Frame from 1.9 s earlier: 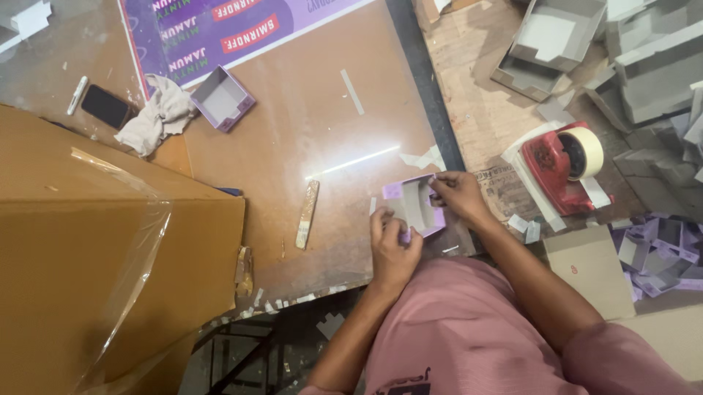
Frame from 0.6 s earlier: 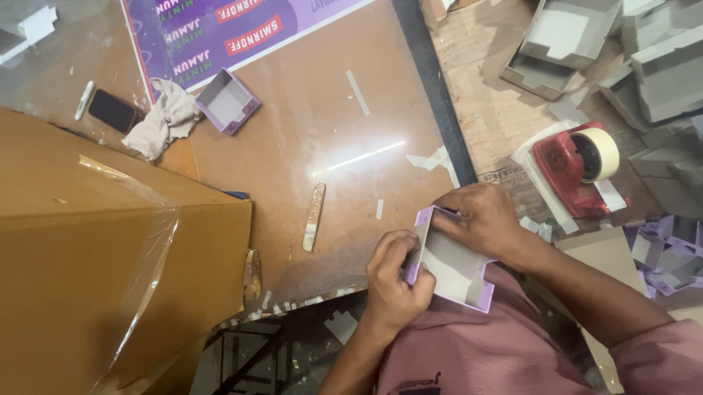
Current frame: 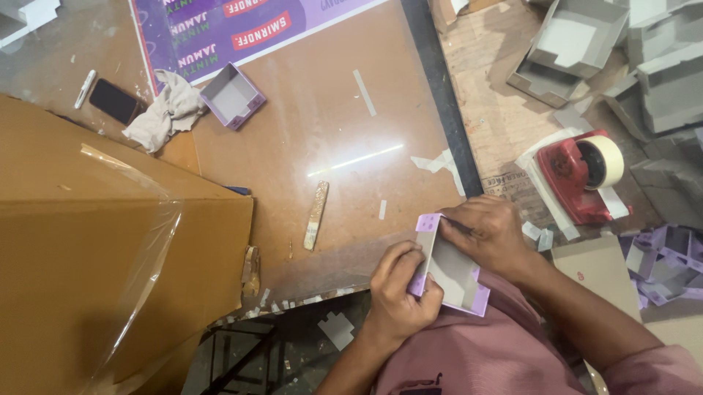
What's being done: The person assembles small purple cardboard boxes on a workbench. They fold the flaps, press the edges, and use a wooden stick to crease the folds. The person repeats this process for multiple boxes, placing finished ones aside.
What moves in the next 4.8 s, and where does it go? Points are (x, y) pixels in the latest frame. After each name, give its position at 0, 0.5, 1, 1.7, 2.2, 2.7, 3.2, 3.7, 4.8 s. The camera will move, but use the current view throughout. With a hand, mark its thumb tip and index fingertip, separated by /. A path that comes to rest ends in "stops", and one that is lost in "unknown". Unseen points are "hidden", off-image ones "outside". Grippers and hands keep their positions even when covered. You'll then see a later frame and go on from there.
small purple cardboard box: (450, 267) (427, 214) (453, 220) (446, 287) (451, 301) (447, 289) (436, 282) (518, 254) hidden
small purple cardboard box: hidden hidden hidden hidden hidden (321, 117) (321, 117) (321, 117) (320, 162)
flat wooden stick: (316, 216) (316, 216) (316, 216) (316, 216) (316, 216) (316, 216) (316, 216) (316, 216) (312, 273)
left hand: (426, 277)/(420, 252) (435, 259)/(430, 240) (458, 279)/(445, 233) (452, 265)/(449, 237) (449, 282)/(436, 246) (444, 273)/(430, 256) (437, 265)/(424, 254) (401, 198)/(400, 177) (326, 274)/(316, 259)
right hand: (438, 224)/(443, 214) (458, 224)/(444, 209) (487, 219)/(469, 200) (472, 251)/(432, 250) (460, 261)/(433, 264) (482, 226)/(427, 239) (443, 254)/(422, 233) (548, 272)/(531, 257) (347, 180)/(348, 179)

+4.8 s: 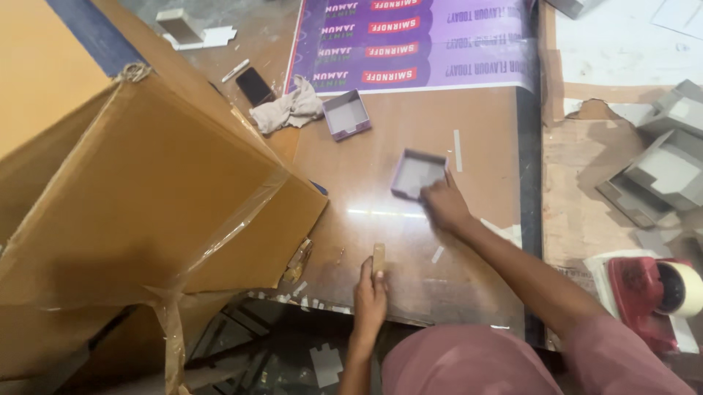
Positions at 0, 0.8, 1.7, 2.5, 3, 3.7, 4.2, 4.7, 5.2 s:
small purple cardboard box: (420, 176) (443, 247) (444, 248) (451, 262) (457, 253) (460, 255) (475, 251) (476, 242) (479, 250)
flat wooden stick: (378, 267) (462, 266) (463, 271) (453, 261) (441, 223) (456, 255) (441, 211) (486, 254) (461, 231)
left hand: (380, 276)/(374, 260) (447, 275)/(459, 252) (444, 275)/(459, 254) (445, 267)/(453, 246) (436, 233)/(449, 208) (455, 261)/(468, 243) (435, 216)/(436, 214) (492, 274)/(495, 269) (458, 240)/(470, 235)
right hand: (427, 203)/(427, 203) (449, 275)/(447, 267) (453, 273)/(447, 267) (456, 290)/(449, 275) (467, 275)/(457, 264) (466, 283)/(458, 271) (482, 266)/(520, 232) (471, 269)/(514, 240) (465, 289)/(514, 241)

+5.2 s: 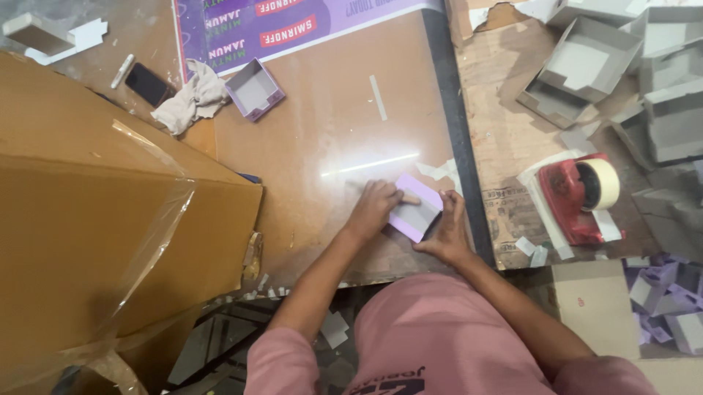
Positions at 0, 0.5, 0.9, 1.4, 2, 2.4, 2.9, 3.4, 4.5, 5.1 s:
small purple cardboard box: (414, 208) (408, 204) (415, 211) (409, 215) (410, 211) (413, 218) (584, 280) (444, 210) (574, 292) hidden
small purple cardboard box: (255, 90) (255, 90) (255, 90) (255, 90) (255, 90) (255, 90) (255, 90) (255, 90) (255, 90) (285, 100)
flat wooden stick: (393, 194) (404, 225) (369, 237) (360, 209) (332, 211) stops
left hand: (391, 204)/(402, 196) (401, 236)/(406, 218) (365, 252)/(364, 235) (358, 220)/(357, 211) (381, 207)/(380, 205) (376, 222)/(376, 202) (434, 235)/(427, 209) (431, 228)/(429, 228) (372, 183)/(377, 164) (287, 107)/(296, 116)
right hand: (413, 248)/(443, 191) (408, 241)/(442, 191) (442, 206)/(427, 201) (447, 220)/(462, 207) (442, 200)/(437, 197) (448, 229)/(450, 216) (597, 312)/(611, 311) (485, 224)/(488, 196) (584, 295)/(592, 286) (504, 297)/(513, 283)

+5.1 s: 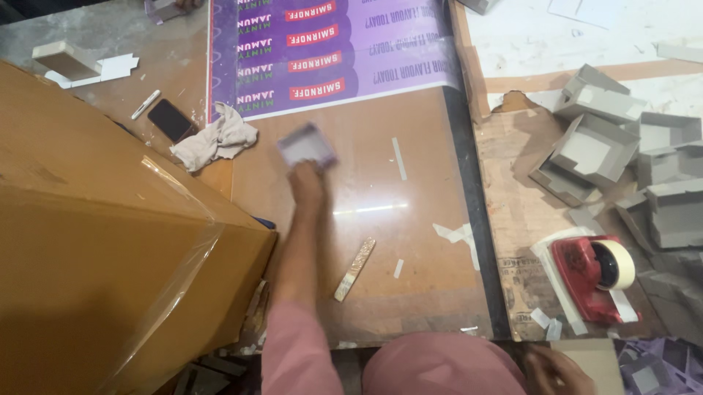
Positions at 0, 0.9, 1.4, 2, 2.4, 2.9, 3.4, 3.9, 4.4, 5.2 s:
small purple cardboard box: (306, 150) (409, 258) (406, 254) (396, 254) (401, 257) (411, 264) (396, 252) (399, 257) (402, 256) (400, 262)
flat wooden stick: (355, 269) (365, 247) (430, 276) (396, 259) (426, 278) (392, 256) (390, 247) (397, 265) (399, 261) (399, 256)
left hand: (309, 158)/(319, 167) (366, 255)/(363, 237) (414, 289)/(423, 263) (388, 269)/(396, 250) (415, 290)/(427, 264) (393, 272)/(397, 258) (385, 263)/(388, 253) (398, 275)/(409, 249) (393, 273)/(403, 249) (395, 273)/(404, 246)
right hand: (538, 369)/(546, 354) (428, 287)/(414, 267) (428, 280)/(422, 277) (422, 284)/(412, 274) (424, 278)/(415, 278) (425, 278)/(416, 275) (425, 286)/(416, 280) (423, 278)/(412, 271) (426, 276)/(414, 271) (422, 282)/(409, 267)

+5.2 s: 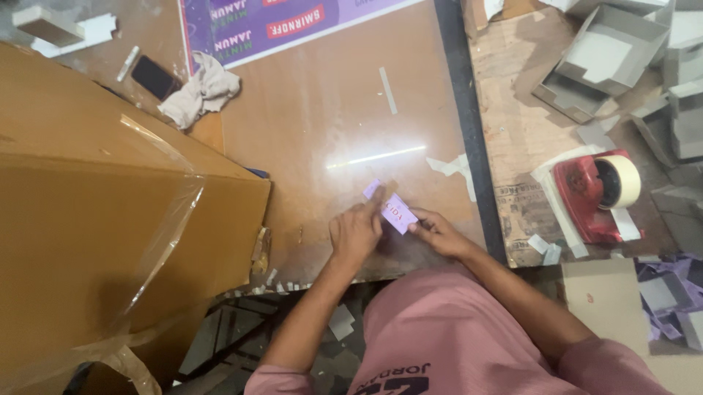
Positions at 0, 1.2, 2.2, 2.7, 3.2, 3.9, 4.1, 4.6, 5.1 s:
small purple cardboard box: (390, 208) (396, 210) (387, 207) (387, 204) (386, 202) (398, 201) (400, 207) (352, 208) (336, 217)
flat wooden stick: (380, 199) (370, 183) (351, 188) (355, 228) (393, 248) (344, 220) (365, 210) (367, 230) (353, 252)
left hand: (377, 215)/(385, 188) (372, 198)/(365, 184) (362, 201)/(373, 188) (352, 240)/(359, 220) (407, 244)/(401, 224) (347, 220)/(346, 212) (367, 213)/(363, 200) (366, 216)/(371, 217) (350, 234)/(354, 231)
right hand: (409, 225)/(398, 212) (408, 249)/(417, 180) (409, 244)/(414, 180) (407, 238)/(414, 178) (403, 236)/(415, 177) (420, 208)/(423, 210) (404, 232)/(418, 193) (377, 210)/(387, 195) (355, 199)/(359, 189)

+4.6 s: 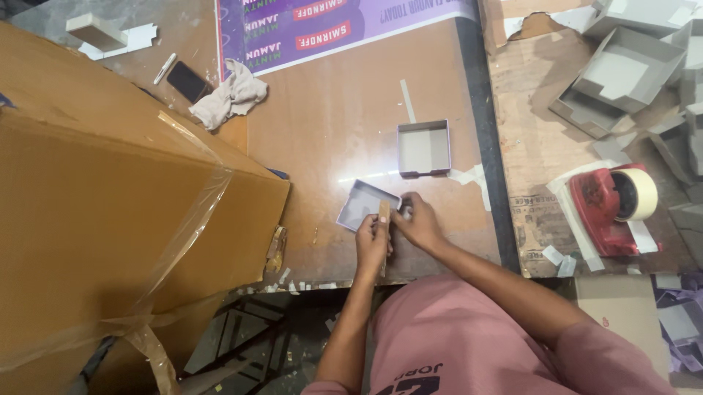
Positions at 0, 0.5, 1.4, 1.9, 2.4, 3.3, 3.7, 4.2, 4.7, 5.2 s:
small purple cardboard box: (369, 208) (353, 216) (375, 211) (376, 214) (399, 224) (429, 242) (429, 241) (427, 244) (438, 241) (440, 243)
flat wooden stick: (383, 228) (368, 249) (371, 219) (351, 220) (359, 219) (376, 219) stops
left hand: (383, 216)/(387, 218) (366, 232)/(371, 230) (381, 227)/(374, 204) (362, 225)/(355, 200) (363, 211)/(354, 194) (406, 216)/(409, 210) (412, 223)/(412, 214) (408, 216)/(404, 217) (409, 221)/(410, 216) (406, 229)/(403, 229)
right hand: (393, 212)/(404, 198) (372, 199)/(377, 190) (387, 215)/(395, 195) (396, 219)/(395, 195) (426, 215)/(405, 186) (419, 217)/(417, 211) (422, 218)/(416, 213) (422, 220)/(416, 215) (429, 223)/(434, 203) (451, 227)/(457, 212)

